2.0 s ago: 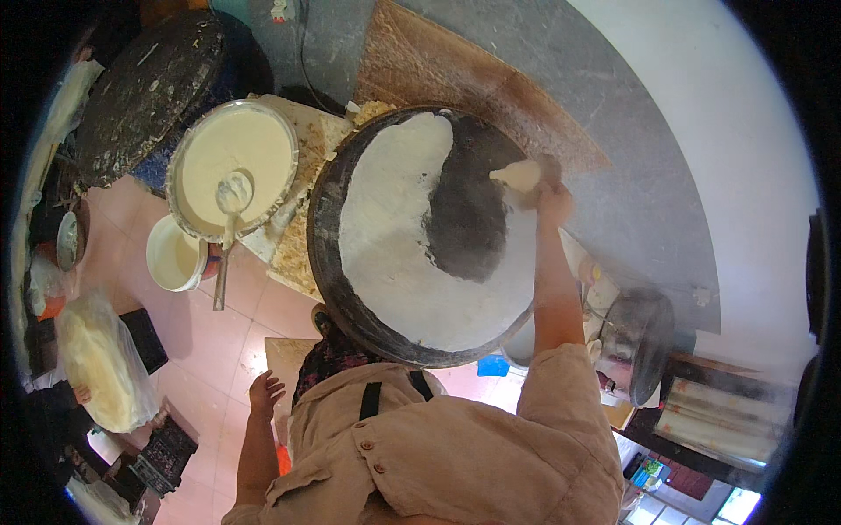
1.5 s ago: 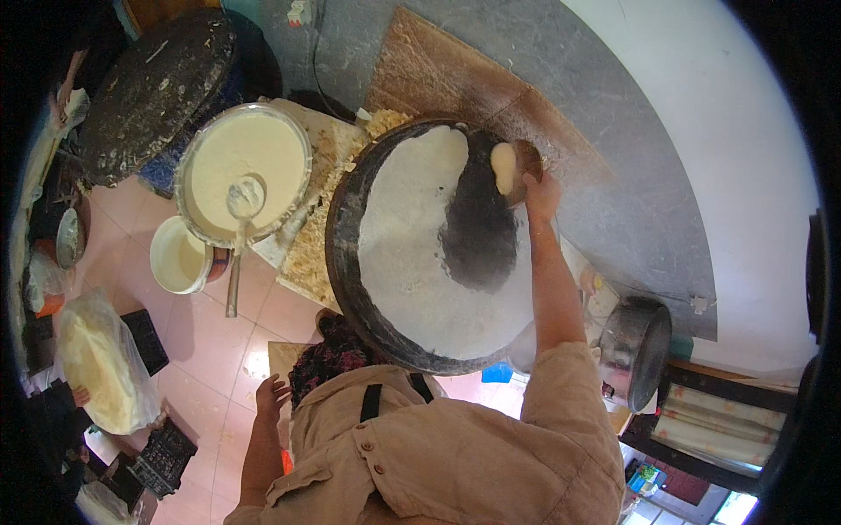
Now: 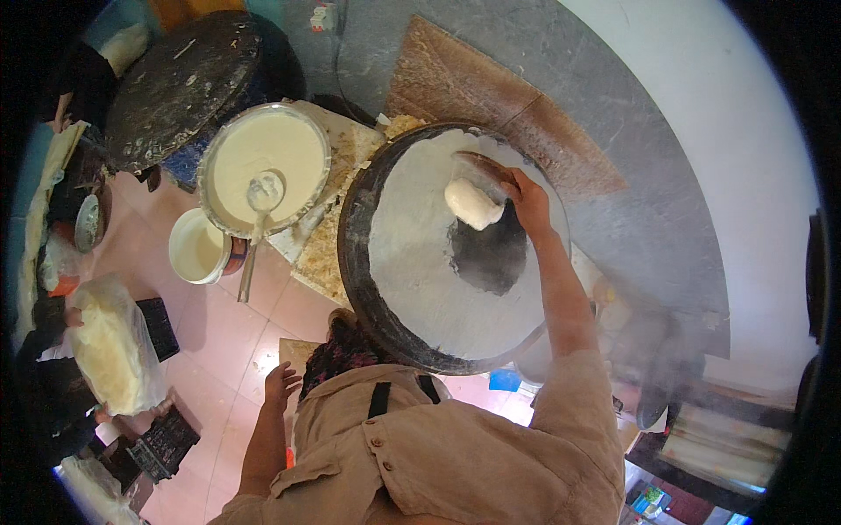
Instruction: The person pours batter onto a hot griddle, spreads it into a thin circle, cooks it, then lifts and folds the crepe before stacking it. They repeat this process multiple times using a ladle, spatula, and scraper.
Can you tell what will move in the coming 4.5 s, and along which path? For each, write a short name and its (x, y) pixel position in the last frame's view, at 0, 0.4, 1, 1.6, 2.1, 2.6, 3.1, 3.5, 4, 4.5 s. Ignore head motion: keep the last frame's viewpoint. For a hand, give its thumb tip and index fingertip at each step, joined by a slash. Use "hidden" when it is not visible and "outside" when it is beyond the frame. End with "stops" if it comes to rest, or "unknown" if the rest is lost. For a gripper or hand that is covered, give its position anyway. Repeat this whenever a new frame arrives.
brown wooden batter spreader: (486, 168) (481, 233) (482, 235) (530, 271) (492, 299) (503, 258) (502, 231) (507, 178) (529, 181) (498, 180)
left hand: (283, 364)/(288, 363) (289, 370)/(294, 369) (297, 379)/(302, 376) (304, 374)/(308, 373) (301, 359)/(306, 358) (298, 367)/(303, 367) (300, 371)/(305, 370) (302, 360)/(308, 359) (332, 221)/(365, 223) (326, 219)/(361, 222)
right hand: (507, 187)/(507, 175) (510, 233)/(505, 226) (513, 243)/(505, 235) (550, 280)/(546, 269) (520, 313)/(519, 302) (528, 270)/(521, 258) (527, 237)/(521, 228) (535, 193)/(529, 184) (531, 199)/(538, 194) (509, 203)/(512, 195)

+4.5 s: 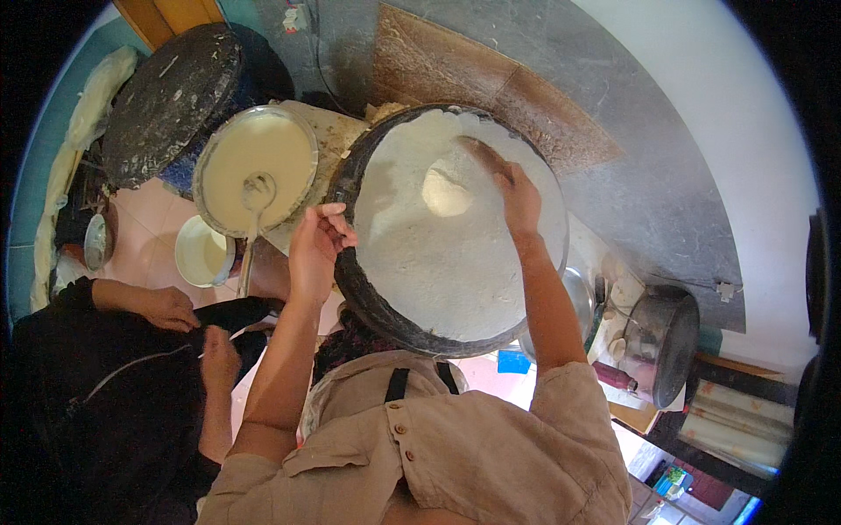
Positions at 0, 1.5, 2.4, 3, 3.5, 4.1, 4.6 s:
brown wooden batter spreader: (486, 156) (343, 114) (401, 169) (362, 209) (418, 274) (530, 327) (579, 236)
left hand: (307, 209)/(342, 209) (224, 288)/(246, 279) (274, 296)/(294, 294) (285, 259)/(310, 257) (296, 271)/(316, 268) (420, 300)/(424, 281) (437, 325)/(444, 309)
right hand: (500, 179)/(502, 170) (396, 133)/(404, 123) (441, 199)/(437, 183) (409, 224)/(398, 206) (431, 261)/(422, 245) (519, 317)/(514, 303) (557, 238)/(559, 225)

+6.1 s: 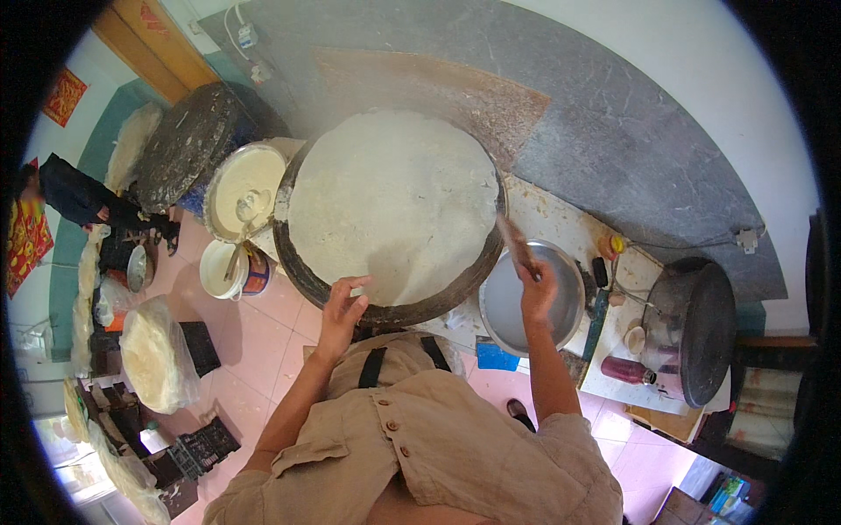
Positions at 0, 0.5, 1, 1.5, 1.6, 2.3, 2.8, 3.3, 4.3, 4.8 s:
brown wooden batter spreader: (515, 244) (518, 290) (490, 282) stops
blue plastic scraper: (497, 356) (497, 356) (497, 356) (497, 356) (497, 356) (497, 356) (488, 374) (465, 333) (520, 230) (521, 172)
left hand: (366, 299)/(370, 284) (375, 311)/(383, 301) (369, 304)/(379, 297) (376, 305)/(384, 295) (381, 306)/(389, 296) (384, 330)/(392, 321) (385, 336)/(396, 329) (353, 348)/(365, 344) (320, 340)/(332, 333) (369, 301)/(382, 294)
right hand: (519, 272)/(525, 265) (515, 304)/(523, 299) (482, 292)/(489, 288) (490, 299)/(496, 294) (494, 308)/(502, 300) (489, 362)/(483, 371) (493, 377)/(490, 380) (489, 327)/(492, 323) (524, 229)/(540, 233) (518, 178)/(536, 174)

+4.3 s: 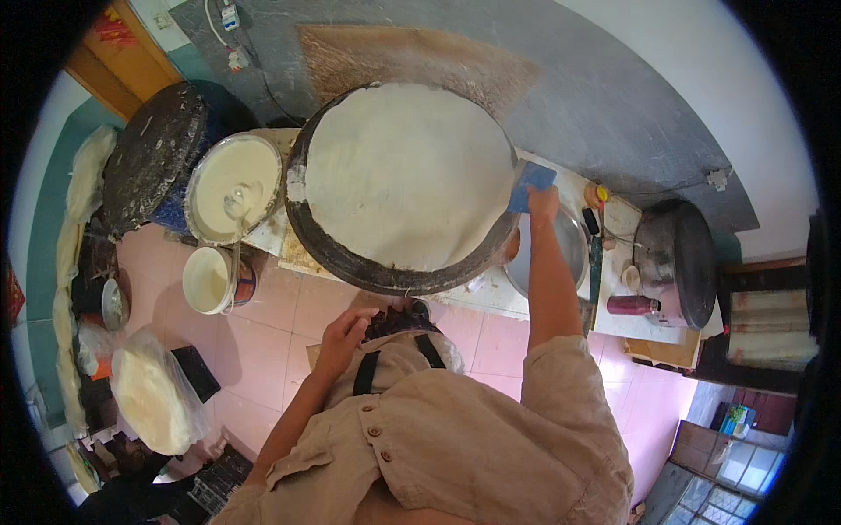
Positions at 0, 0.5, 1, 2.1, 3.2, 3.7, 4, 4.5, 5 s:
blue plastic scraper: (531, 185) (519, 129) (472, 87) (315, 109) (275, 205) (342, 300) (359, 306) (494, 282) (439, 274)
left hand: (366, 322)/(375, 312) (417, 267)/(426, 259) (404, 207)/(406, 199) (361, 230)/(362, 220) (352, 265)/(352, 255) (317, 307)/(317, 291) (307, 269)/(308, 255) (352, 268)/(359, 257) (336, 287)/(345, 274)
right hand: (526, 186)/(540, 189) (511, 142)/(525, 137) (473, 103)/(480, 94) (330, 114)/(316, 99) (301, 203)/(281, 202) (388, 299)/(384, 303) (421, 287)/(416, 279) (503, 272)/(508, 263) (448, 259)/(459, 249)

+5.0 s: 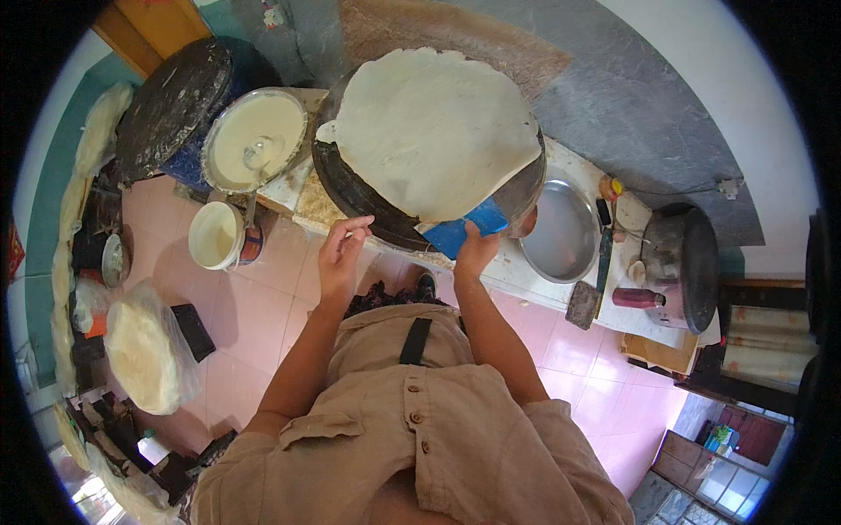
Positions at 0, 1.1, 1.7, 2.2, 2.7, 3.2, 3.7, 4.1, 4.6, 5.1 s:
blue plastic scraper: (465, 228) (504, 334) (538, 297) (531, 282) (523, 278) stops
metal ladle: (255, 179) (255, 179) (255, 179) (255, 179) (255, 179) (255, 179) (260, 156) (247, 154) (279, 161) (261, 150)
left hand: (360, 231)/(369, 220) (362, 288)/(369, 283) (387, 289)/(390, 283) (399, 303)/(399, 296) (397, 242)/(402, 236) (250, 210)/(236, 213) (269, 176)/(269, 179) (253, 188)/(246, 173) (278, 174)/(276, 180) (255, 169)/(264, 162)
right hand: (468, 223)/(480, 216) (503, 337)/(507, 336) (523, 303)/(526, 301) (518, 294)/(532, 294) (516, 308)/(523, 304) (487, 312)/(488, 307) (490, 326)/(488, 323) (468, 305)/(468, 318) (420, 145)/(426, 131) (433, 164)/(438, 152)

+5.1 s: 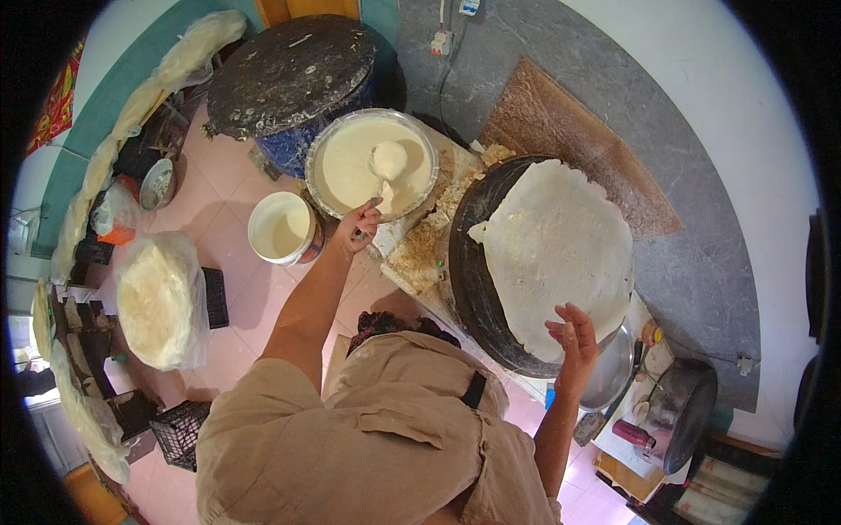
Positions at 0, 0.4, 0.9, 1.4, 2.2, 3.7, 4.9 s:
metal ladle: (382, 186) (377, 186) (361, 119) (366, 162) (346, 141) (367, 214) (367, 214)
left hand: (368, 201)/(379, 199) (363, 202)/(377, 199) (332, 166)/(359, 154) (344, 187)/(361, 183) (325, 187)/(344, 177) (353, 324)/(361, 326) (538, 308)/(535, 305)
right hand: (568, 323)/(570, 306) (563, 327)/(561, 312) (556, 328)/(553, 313) (547, 330)/(541, 318) (535, 321)/(528, 310) (587, 357)/(585, 340) (595, 322)/(599, 319)

